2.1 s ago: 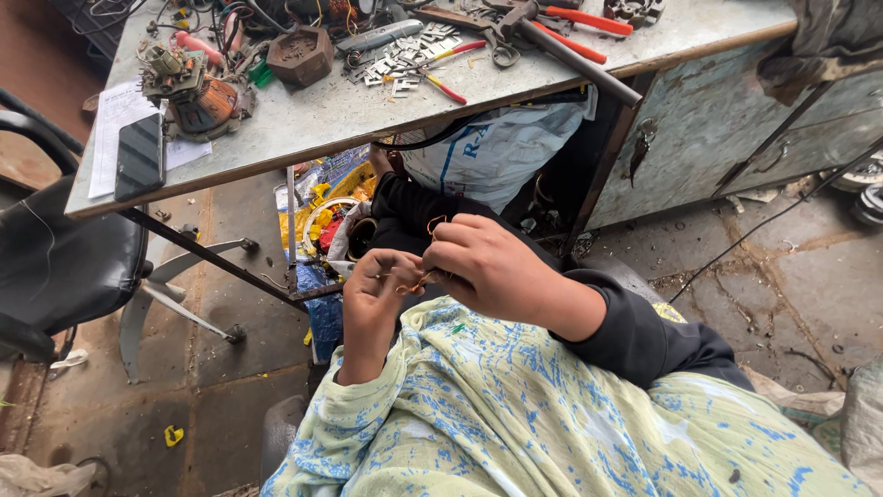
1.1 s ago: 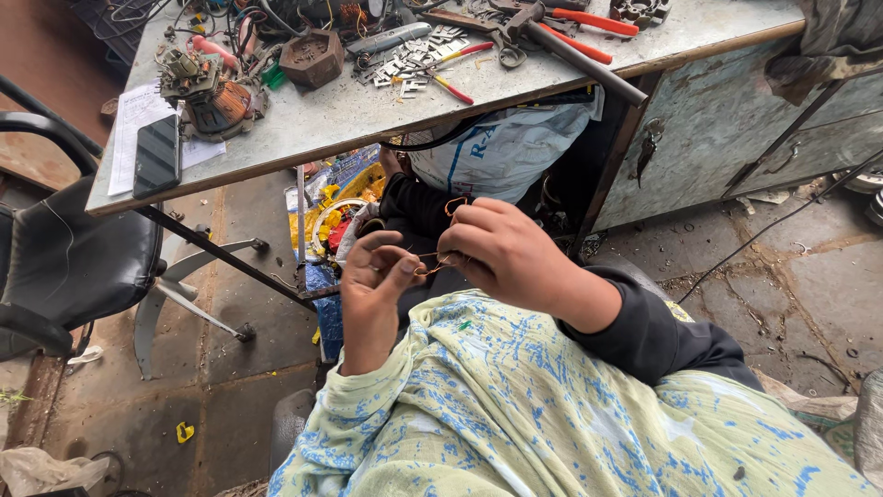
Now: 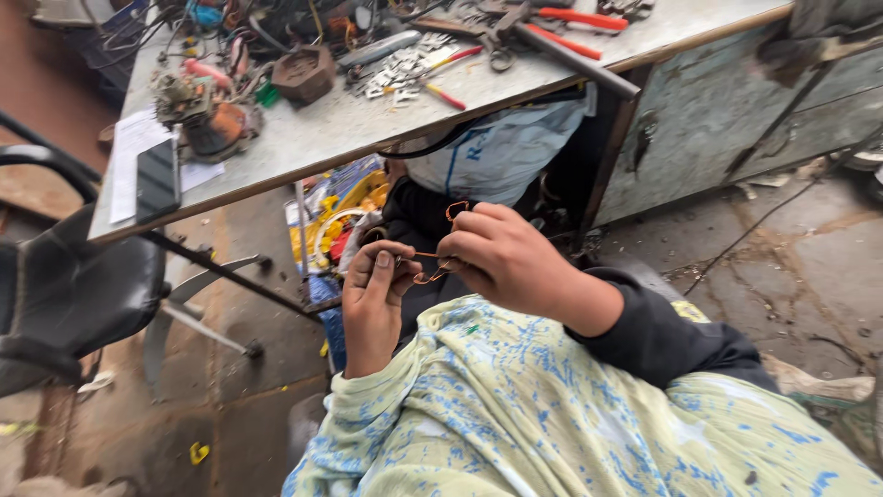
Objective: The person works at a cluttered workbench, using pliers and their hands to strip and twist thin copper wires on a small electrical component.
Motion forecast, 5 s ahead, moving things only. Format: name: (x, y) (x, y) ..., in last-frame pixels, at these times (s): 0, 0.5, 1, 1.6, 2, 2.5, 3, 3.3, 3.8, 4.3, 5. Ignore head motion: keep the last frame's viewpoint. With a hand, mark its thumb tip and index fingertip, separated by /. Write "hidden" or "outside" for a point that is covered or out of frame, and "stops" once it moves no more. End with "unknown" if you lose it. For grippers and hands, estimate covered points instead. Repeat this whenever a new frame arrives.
thin twisted copper wire: (435, 268) (448, 242) (432, 271) (431, 262) (430, 265) (431, 253) (440, 247) (452, 246) (455, 222) (459, 223) (440, 253)
left hand: (382, 256)/(397, 251) (395, 268)/(394, 246) (411, 272)/(406, 260) (396, 269)/(398, 262) (386, 265)/(391, 247) (408, 273)/(402, 258) (399, 274)/(406, 265) (411, 291)/(416, 283) (394, 279)/(394, 262) (424, 282)/(430, 268) (406, 280)/(422, 270)
right hand: (450, 270)/(445, 255) (460, 240)/(467, 227) (441, 280)/(438, 260) (448, 266)/(447, 248) (441, 269)/(444, 252) (446, 255)/(450, 239) (458, 243)/(463, 225) (471, 249)/(471, 226) (470, 219)/(470, 209) (464, 202)/(470, 197) (467, 247)/(466, 246)

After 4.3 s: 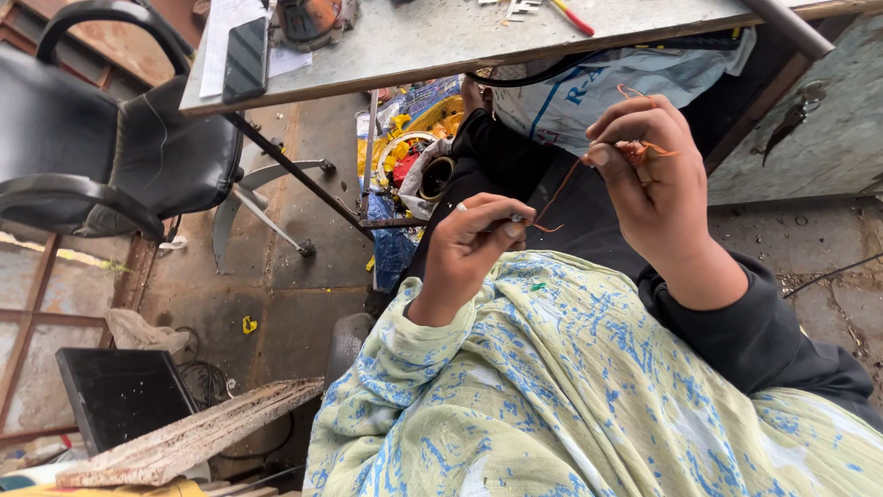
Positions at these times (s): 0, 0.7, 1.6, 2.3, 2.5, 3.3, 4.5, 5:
thin twisted copper wire: (577, 167) (546, 196) (543, 201) (541, 217) (544, 216) (535, 210) (552, 219) (554, 211)
left hand: (516, 225)/(526, 211) (498, 218)/(516, 211) (491, 207)/(500, 193) (518, 213)/(515, 199) (510, 214)/(508, 205) (509, 206)/(509, 202) (499, 217)/(515, 196) (505, 228)/(505, 204)
right hand: (593, 143)/(602, 137) (587, 195)/(584, 194) (560, 200)/(563, 182) (544, 210)/(535, 182) (552, 222)/(534, 197) (552, 224)/(524, 202) (541, 224)/(536, 199) (538, 216)/(533, 193)

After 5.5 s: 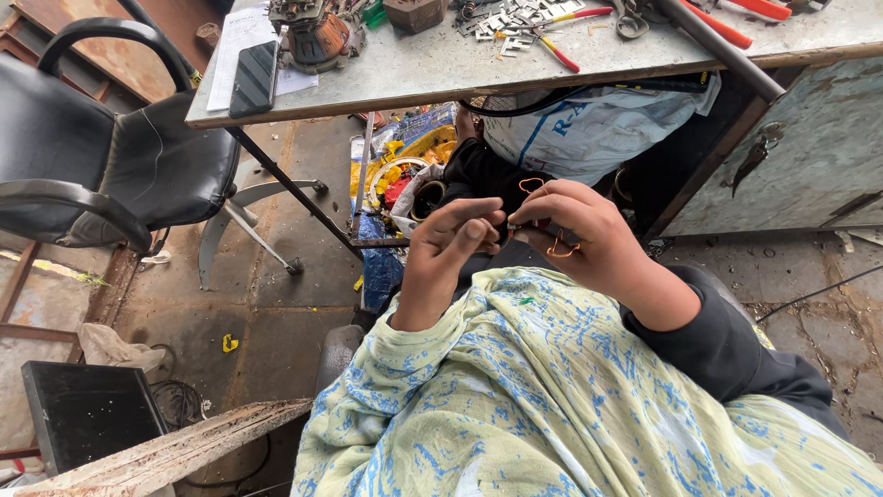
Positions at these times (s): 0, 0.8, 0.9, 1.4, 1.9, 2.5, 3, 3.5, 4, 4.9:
thin twisted copper wire: (541, 232) (533, 236) (531, 236) (528, 231) (501, 209) (485, 249) (482, 250) (482, 252) (493, 255) (513, 223)
left hand: (480, 230)/(494, 206) (501, 233)/(500, 217) (496, 229)/(494, 211) (487, 232)/(487, 213) (480, 236)/(482, 216) (469, 244)/(472, 229) (456, 229)/(461, 221) (477, 234)/(471, 227) (473, 238)/(473, 231) (476, 228)/(478, 210)
right hand: (522, 240)/(520, 216) (530, 234)/(516, 212) (526, 235)/(516, 215) (520, 223)/(504, 189) (518, 236)/(502, 204) (491, 247)/(495, 213) (490, 247)/(487, 219) (490, 247)/(491, 218) (499, 255)/(490, 234) (515, 226)/(515, 202)

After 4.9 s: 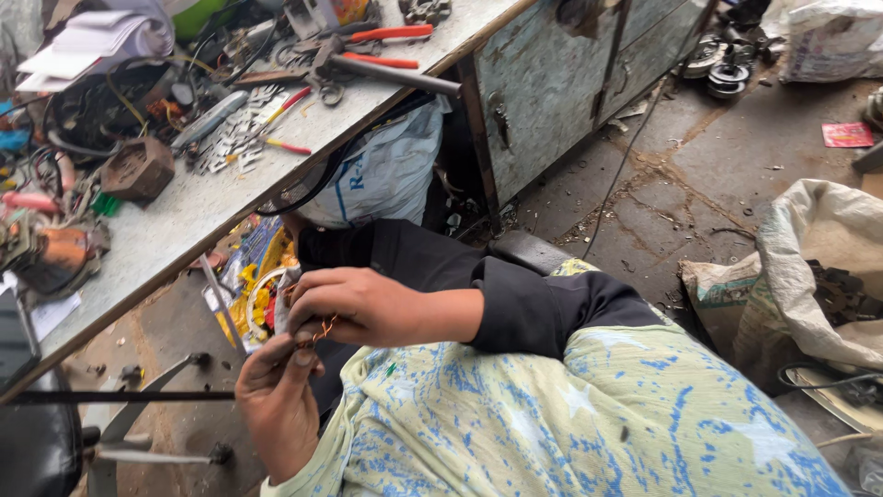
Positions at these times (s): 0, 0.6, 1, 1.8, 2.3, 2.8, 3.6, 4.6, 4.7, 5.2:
thin twisted copper wire: (323, 330) (323, 327) (323, 324) (353, 302) (362, 317) (345, 333) (320, 387) (304, 381) (297, 390) (305, 338)
left hand: (300, 351)/(295, 334) (310, 342)/(296, 340) (305, 345)/(292, 334) (321, 346)/(322, 334) (347, 345)/(346, 332) (330, 363)/(332, 354) (264, 362)/(266, 350) (287, 367)/(289, 351) (274, 367)/(281, 353) (249, 396)/(258, 380)
right hand: (317, 338)/(297, 324) (339, 342)/(307, 333) (323, 338)/(304, 329) (329, 305)/(315, 297) (335, 312)/(322, 302) (347, 324)/(314, 313) (327, 405)/(301, 393) (308, 398)/(285, 379) (311, 418)/(294, 396) (300, 382)/(290, 358)

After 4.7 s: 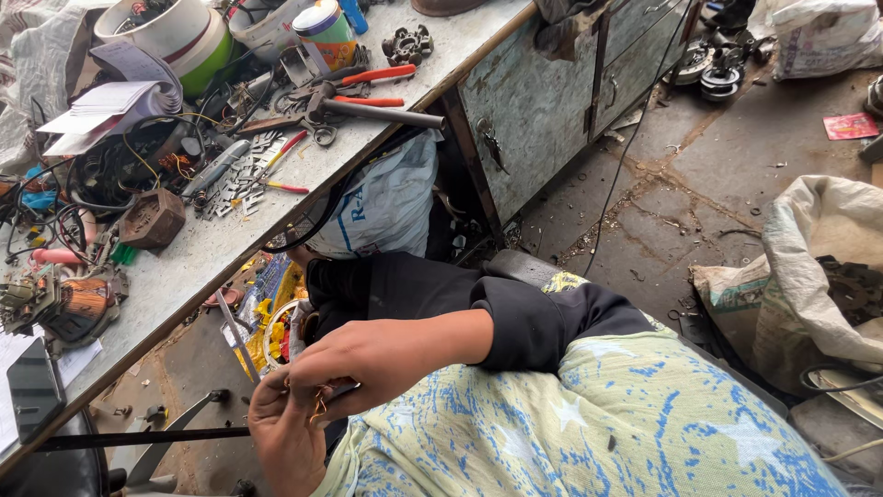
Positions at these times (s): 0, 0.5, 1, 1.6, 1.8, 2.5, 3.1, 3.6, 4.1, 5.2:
thin twisted copper wire: (317, 405) (321, 354) (319, 392) (325, 365) (343, 409) (316, 374) (325, 375) (322, 382) (352, 371) (321, 365)
left hand: (296, 385)/(301, 372) (274, 414)/(281, 398) (286, 385)/(286, 371) (342, 382)/(335, 367) (344, 394)/(327, 361) (303, 391)/(301, 377) (316, 382)/(318, 363) (315, 393)/(316, 377) (348, 397)/(345, 382) (315, 407)/(316, 384)
right hand: (330, 427)/(312, 408) (317, 393)/(306, 372) (333, 423)/(313, 390) (324, 378)/(307, 362) (332, 421)/(315, 402) (328, 369)/(299, 346) (337, 372)/(324, 353) (333, 382)/(314, 359) (356, 366)/(354, 342) (318, 363)/(308, 329)

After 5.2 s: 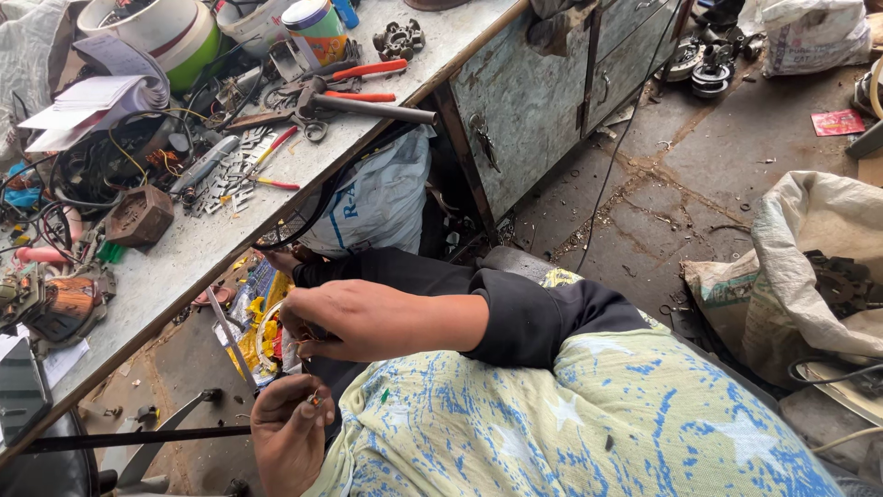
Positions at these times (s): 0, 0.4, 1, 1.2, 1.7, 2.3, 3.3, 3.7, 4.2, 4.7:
thin twisted copper wire: (309, 362) (305, 394) (300, 333) (289, 326) (300, 368) (293, 340) (314, 309) (312, 368) (299, 366) (297, 359)
left hand: (304, 404)/(305, 381) (293, 381)/(287, 363) (310, 385)/(306, 369) (321, 374)/(313, 360) (286, 385)/(290, 367) (262, 384)/(273, 367) (351, 375)/(351, 360) (301, 388)/(305, 378) (280, 379)/(273, 370) (289, 369)/(286, 360)
right hand: (305, 361)/(294, 326) (315, 419)/(287, 389) (303, 321)/(292, 303) (296, 327)/(285, 311) (326, 356)/(317, 352) (314, 358)/(287, 347) (319, 326)/(301, 309) (327, 366)/(298, 353) (324, 370)/(303, 356) (325, 381)/(308, 368)

